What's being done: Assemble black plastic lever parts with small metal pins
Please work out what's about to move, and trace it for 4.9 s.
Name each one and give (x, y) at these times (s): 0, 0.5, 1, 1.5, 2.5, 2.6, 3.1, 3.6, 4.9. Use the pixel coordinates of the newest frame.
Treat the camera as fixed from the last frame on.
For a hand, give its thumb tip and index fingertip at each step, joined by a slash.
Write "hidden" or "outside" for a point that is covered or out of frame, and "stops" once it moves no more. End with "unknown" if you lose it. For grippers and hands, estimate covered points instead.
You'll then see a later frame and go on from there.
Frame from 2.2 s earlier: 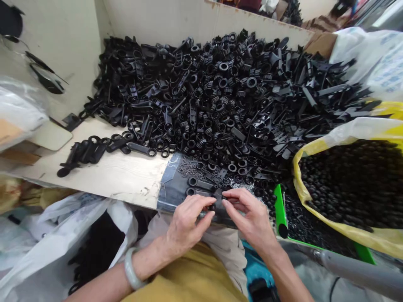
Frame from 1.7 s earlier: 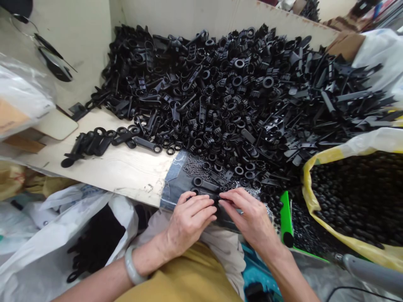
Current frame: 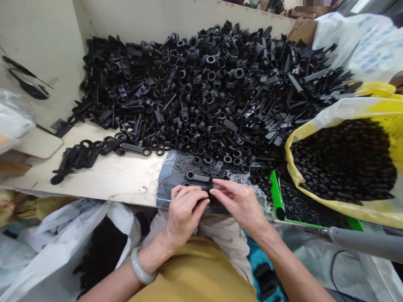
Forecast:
grey electric screwdriver: (368, 243) (368, 243) (368, 243) outside (303, 193) (305, 192) (326, 199) (292, 198) (289, 205)
left hand: (207, 197)/(209, 197) (215, 198)/(216, 197) (215, 197)/(217, 193) (216, 198)/(215, 197) (215, 198)/(214, 199) (215, 198)/(214, 198) (215, 199)/(215, 197) (215, 199)/(214, 198) (215, 198)/(214, 201)
right hand: (215, 189)/(212, 182) (280, 238)/(274, 233) (354, 230)/(346, 226) (328, 211)/(334, 195) (259, 182)/(266, 185) (259, 183)/(267, 185) (270, 184)/(278, 186) (255, 185)/(256, 186) (244, 190)/(248, 190)

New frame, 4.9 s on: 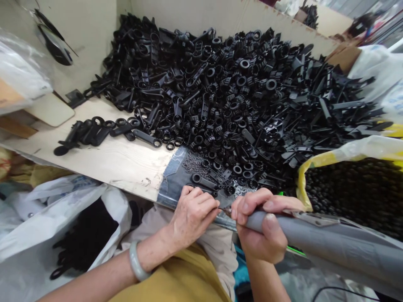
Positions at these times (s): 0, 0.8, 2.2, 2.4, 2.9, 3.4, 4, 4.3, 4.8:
grey electric screwdriver: (327, 243) (329, 243) (287, 202) (280, 214) (325, 211) (329, 218) (340, 221) (325, 211) (318, 212)
left hand: (220, 207)/(218, 209) (219, 209)/(219, 206) (219, 206)/(214, 209) (217, 204)/(214, 208) (217, 207)/(224, 204) (216, 195)/(219, 193) (221, 198)/(220, 198) stops
right hand: (267, 211)/(270, 211) (257, 208)/(263, 209) (229, 190)/(239, 197) (232, 201)/(244, 203) (279, 191)/(288, 196) (279, 194)/(287, 199) (274, 196)/(278, 197) (264, 188)/(269, 190) (252, 189)/(260, 197)

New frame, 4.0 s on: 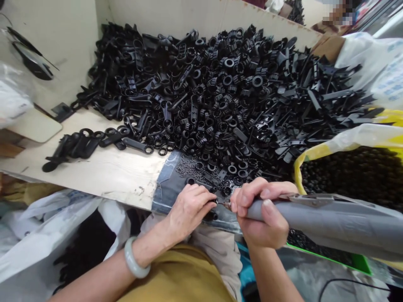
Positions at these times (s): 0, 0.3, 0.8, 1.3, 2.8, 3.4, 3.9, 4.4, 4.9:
grey electric screwdriver: (331, 220) (313, 210) (305, 211) (290, 203) (359, 221) (309, 197) (294, 185) (300, 187) (283, 184)
black plastic lever assembly: (202, 185) (202, 185) (202, 185) (202, 185) (208, 189) (210, 188) (211, 189) (212, 189) (211, 193)
left hand: (216, 202)/(216, 201) (216, 202)/(215, 204) (216, 202)/(215, 203) (217, 201)/(213, 205) (213, 192)/(215, 187) (216, 190)/(217, 190) (216, 191)/(214, 192) stops
right hand: (263, 198)/(268, 199) (253, 190)/(259, 192) (240, 192)/(250, 200) (225, 189)/(237, 191) (275, 188)/(283, 190) (247, 179)/(256, 180) (235, 173)/(245, 176) (241, 176)/(249, 175) (232, 175)/(241, 174)

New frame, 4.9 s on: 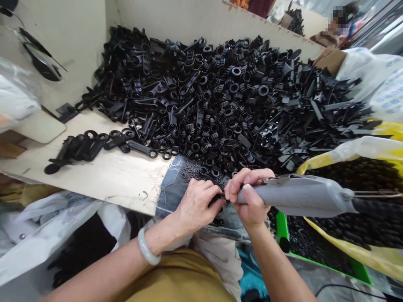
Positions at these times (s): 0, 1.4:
grey electric screwdriver: (295, 195) (307, 205)

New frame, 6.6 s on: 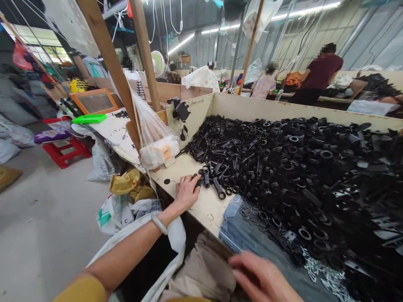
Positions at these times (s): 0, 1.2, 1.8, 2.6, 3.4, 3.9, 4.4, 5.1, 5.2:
black plastic lever with ring end: (219, 188) (262, 252) (268, 261) (269, 261) (277, 267) (280, 269) (269, 270) (259, 256) (259, 256)
black plastic lever with ring end: (206, 178) (209, 183) (260, 237) (263, 242) (277, 256) (280, 257) (271, 261) (263, 248) (263, 248)
black plastic lever with ring end: (199, 180) (202, 177) (218, 190) (250, 216) (271, 240) (271, 242) (267, 245) (265, 237) (265, 237)
left hand: (195, 186)/(199, 176) (208, 180)/(210, 186) (248, 221)/(248, 228) (259, 219)/(255, 226) (270, 243)/(284, 239) (268, 259)/(282, 245) (260, 259)/(277, 248) (259, 212)/(265, 215) (258, 204)/(262, 207)
right hand: (230, 250)/(226, 249) (274, 247)/(282, 253) (278, 263)/(275, 256) (283, 253)/(275, 250) (288, 265)/(284, 254) (289, 271)/(289, 250) (278, 262)/(275, 265) (290, 218)/(290, 220) (289, 220)/(289, 220)

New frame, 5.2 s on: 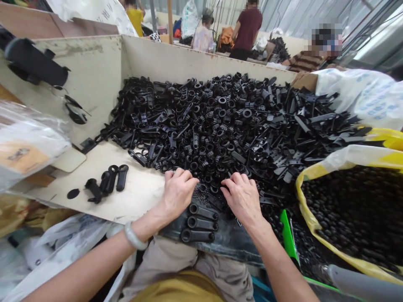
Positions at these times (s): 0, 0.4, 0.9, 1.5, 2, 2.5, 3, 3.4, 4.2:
small black plastic ring: hidden hidden hidden (205, 161) (204, 162) (211, 173) (201, 166) (200, 172) (198, 176)
small black plastic ring: hidden hidden (219, 181) (210, 167) (210, 171) (227, 176) (211, 184) (217, 185) (216, 192)
left hand: (195, 183)/(199, 184) (211, 182)/(212, 183) (211, 172)/(210, 175) (201, 170)/(203, 166) (195, 174)/(204, 167) (208, 181)/(212, 175) (200, 170)/(200, 171) (199, 176)/(197, 179) (193, 181)/(191, 186)
right hand: (223, 186)/(223, 185) (224, 186)/(224, 186) (220, 181)/(218, 180) (213, 169)/(208, 162) (214, 174)/(208, 172) (232, 175)/(225, 172) (214, 184)/(213, 184) (217, 184)/(218, 187) (220, 190)/(220, 189)

